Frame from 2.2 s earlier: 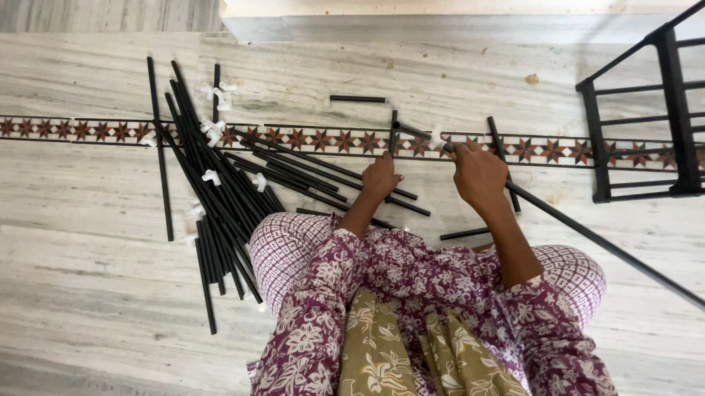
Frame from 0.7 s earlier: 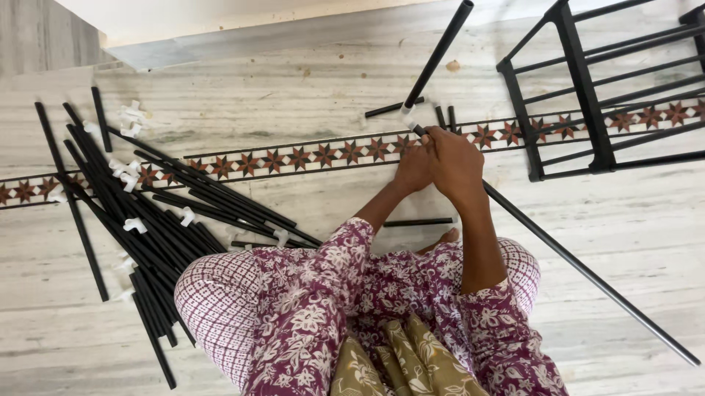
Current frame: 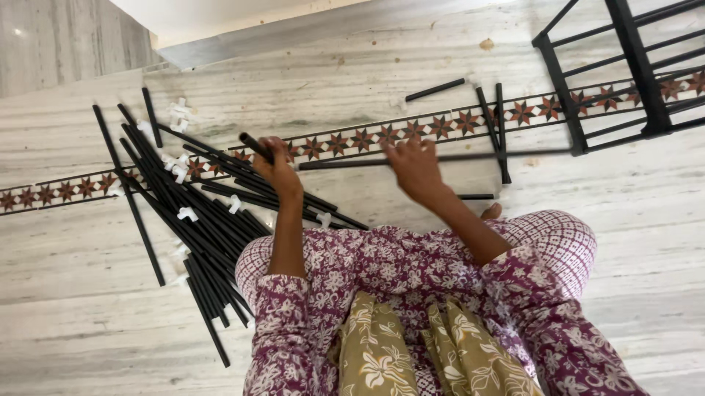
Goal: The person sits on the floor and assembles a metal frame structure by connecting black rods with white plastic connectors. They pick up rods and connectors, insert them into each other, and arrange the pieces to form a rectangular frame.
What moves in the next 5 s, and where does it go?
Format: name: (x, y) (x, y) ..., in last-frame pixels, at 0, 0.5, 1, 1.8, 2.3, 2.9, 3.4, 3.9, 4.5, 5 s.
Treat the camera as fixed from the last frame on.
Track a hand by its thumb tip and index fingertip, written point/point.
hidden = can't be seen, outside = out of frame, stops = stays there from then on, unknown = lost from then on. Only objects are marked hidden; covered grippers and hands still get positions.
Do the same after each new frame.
long black rod joined to a short rod: (369, 163) (364, 120) (379, 121) (385, 89) (385, 89) (362, 85) (361, 84) (359, 82) (322, 61) (343, 49)
bunch of short black rods with white connectors: (487, 118) (487, 118) (487, 118) (487, 118) (487, 118) (514, 127) (436, 117) (393, 131) (396, 133) (394, 121)
short black rod: (471, 197) (471, 197) (471, 197) (471, 197) (471, 197) (471, 197) (427, 208) (411, 214) (420, 213) (429, 214)
left hand: (271, 136)/(280, 148) (273, 124)/(276, 126) (286, 130)/(284, 132) (285, 151)/(288, 145) (300, 153)/(297, 156) (286, 153)/(279, 150) (288, 152)/(279, 146) (279, 138)/(269, 128) (290, 140)/(300, 135) (316, 132)/(336, 125)
right hand: (387, 160)/(383, 140) (430, 143)/(440, 112) (427, 150)/(437, 126) (418, 151)/(430, 124) (456, 138)/(479, 113) (518, 159)/(527, 146) (449, 140)/(452, 127) (412, 156)/(412, 139) (411, 150)/(415, 139) (395, 152)/(393, 123)

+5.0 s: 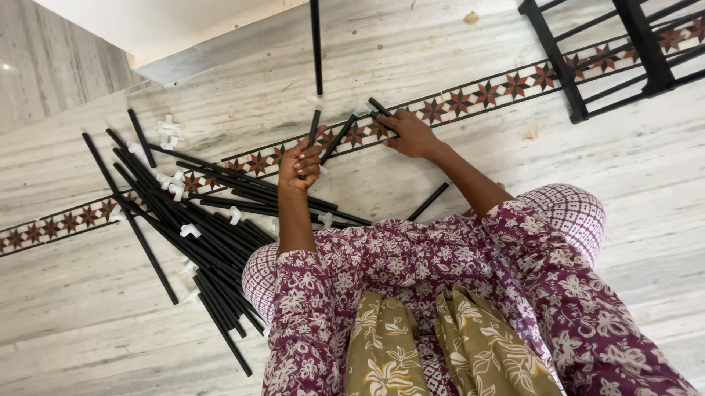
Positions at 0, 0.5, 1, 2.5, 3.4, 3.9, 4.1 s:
long black rod joined to a short rod: (317, 49) (391, 50) (292, 67) (336, 67) stops
bunch of short black rods with white connectors: (381, 113) (388, 125) (384, 123) (358, 135) (334, 130) (347, 134) (347, 134)
long black rod: (242, 177) (242, 177) (242, 177) (228, 193) (330, 143) (362, 104) (393, 95)
short black rod: (428, 201) (423, 209) (419, 203) (402, 215) (399, 205) (404, 201) (404, 201)
left hand: (304, 137)/(323, 126) (347, 143)/(365, 136) (262, 141)/(265, 129) (255, 197)/(247, 205) (340, 140)/(332, 139) (393, 157)/(389, 144) (405, 188)/(388, 183)
right hand: (387, 144)/(380, 116) (367, 143)/(376, 108) (409, 145)/(414, 128) (393, 157)/(390, 139) (379, 155)/(371, 141) (402, 156)/(396, 137) (457, 112)/(451, 109)

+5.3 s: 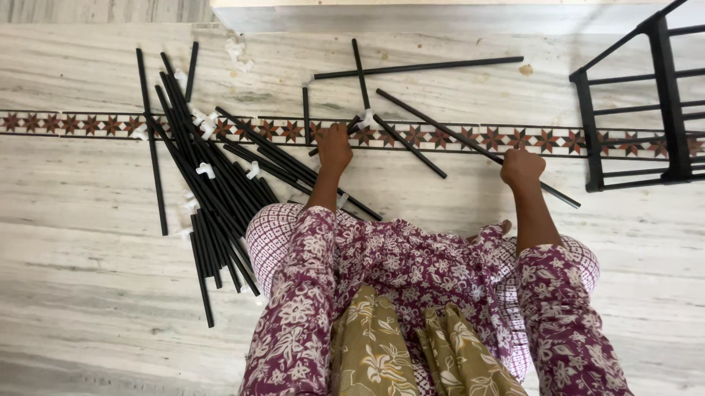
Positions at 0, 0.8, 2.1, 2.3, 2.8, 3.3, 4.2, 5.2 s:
bunch of short black rods with white connectors: (356, 121) (367, 104) (353, 105) (337, 101) (316, 101) (414, 145) (363, 104) (307, 121)
long black rod: (478, 148) (472, 148) (423, 165) stops
short black rod: (410, 146) (425, 122) (420, 129) (401, 139) (451, 109) (399, 165) (575, 89) (536, 92)
white plastic connector: hidden hidden (357, 105) (341, 121) (325, 104) (421, 162) (521, 136) (488, 127)
left hand: (345, 141)/(343, 132) (370, 126)/(356, 116) (363, 119)/(361, 112) (356, 115)/(350, 116) (335, 113)/(319, 98) (416, 171)/(414, 156) (374, 121)/(364, 118) (310, 135)/(286, 98)
right hand: (510, 168)/(508, 165) (503, 173)/(499, 172) (441, 145)/(445, 132) (427, 153)/(430, 147) (436, 152)/(448, 163) (409, 174)/(418, 151) (529, 117)/(520, 125) (489, 122)/(490, 119)

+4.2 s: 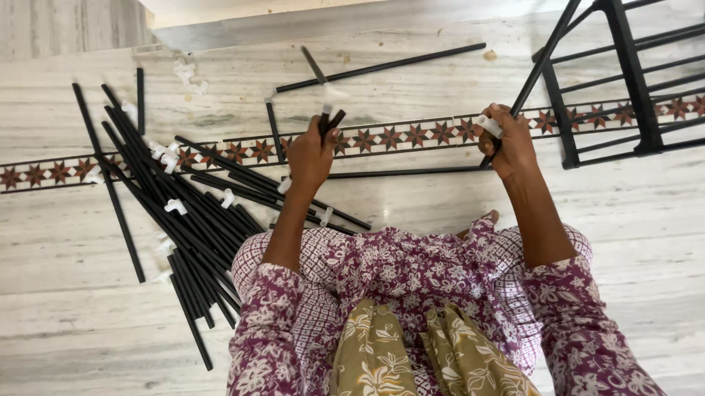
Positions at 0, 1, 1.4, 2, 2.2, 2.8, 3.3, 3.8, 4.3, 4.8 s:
bunch of short black rods with white connectors: (326, 116) (272, 137) (275, 149) stops
long black rod: (391, 173) (391, 173) (391, 173) (391, 173) (391, 173) (387, 174) (399, 173) (376, 159) stops
short black rod: (535, 73) (496, 82) (425, 91) (426, 108) (454, 112) (447, 128) (470, 129) (478, 124) stops
white plastic connector: (489, 125) (456, 121) (401, 138) (407, 143) (433, 142) (464, 149) (475, 158) (489, 152) stops
left hand: (339, 131)/(329, 128) (278, 150)/(246, 116) (390, 144)/(391, 126) (397, 150)/(401, 139) (398, 160)/(394, 144) (392, 182)/(390, 168) (389, 180)/(391, 173) (357, 170)/(368, 159) (364, 170)/(374, 160) (365, 169)/(375, 161)
right hand: (494, 106)/(487, 115) (455, 117)/(456, 113) (402, 150)/(411, 140) (414, 146)/(419, 143) (439, 143)/(444, 139) (467, 154)/(472, 147) (484, 160)/(482, 141) (494, 154)/(494, 145) (491, 151)/(494, 149) (484, 148)/(492, 144)

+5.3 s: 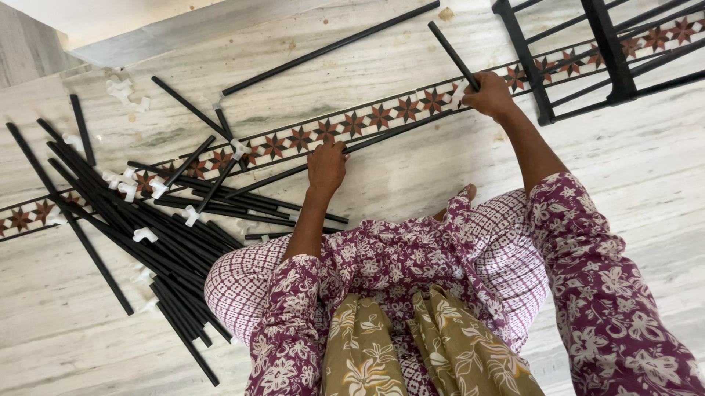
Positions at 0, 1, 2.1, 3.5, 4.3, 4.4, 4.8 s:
short black rod: (456, 59) (451, 64) (449, 78) stops
white plastic connector: (459, 95) (455, 106) (453, 113) (462, 102) (462, 107) stops
right hand: (463, 101)/(469, 95) (456, 91)/(462, 103) (452, 112)/(463, 107) (470, 104)/(472, 99) (471, 108)/(475, 100) stops

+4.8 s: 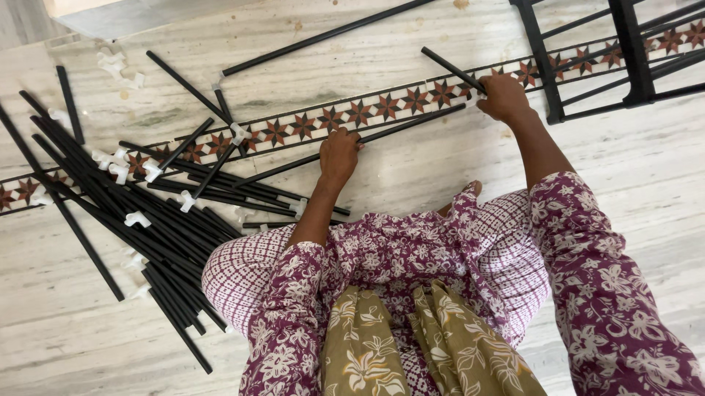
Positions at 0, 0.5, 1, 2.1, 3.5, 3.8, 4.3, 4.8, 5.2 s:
long black rod: (348, 145) (349, 146) (350, 150) (369, 151) (362, 151) stops
short black rod: (457, 73) (461, 74) (490, 72) (493, 65) (396, 109) (393, 107) (369, 108) (383, 110) (379, 120)
white plastic connector: (473, 100) (476, 103) (480, 104) (494, 109) hidden (480, 108) stops
white plastic connector: (137, 219) (137, 219) (137, 219) (137, 219) (147, 230) (169, 199) (185, 216) (205, 236) (205, 236)
left hand: (362, 144)/(356, 142) (364, 146)/(362, 141) (365, 151)/(364, 144) (368, 152)/(374, 146) (150, 230)/(142, 224) (172, 208)/(162, 199) (226, 188)/(233, 175) (115, 179)/(79, 169) (106, 182)/(88, 178)
right hand: (483, 103)/(483, 96) (481, 109)/(477, 88) (483, 99)/(489, 95) (494, 106)/(504, 100) (421, 125)/(431, 116) (415, 126)/(422, 115) (393, 127)/(400, 116) (410, 126)/(414, 114) (406, 132)/(411, 121)

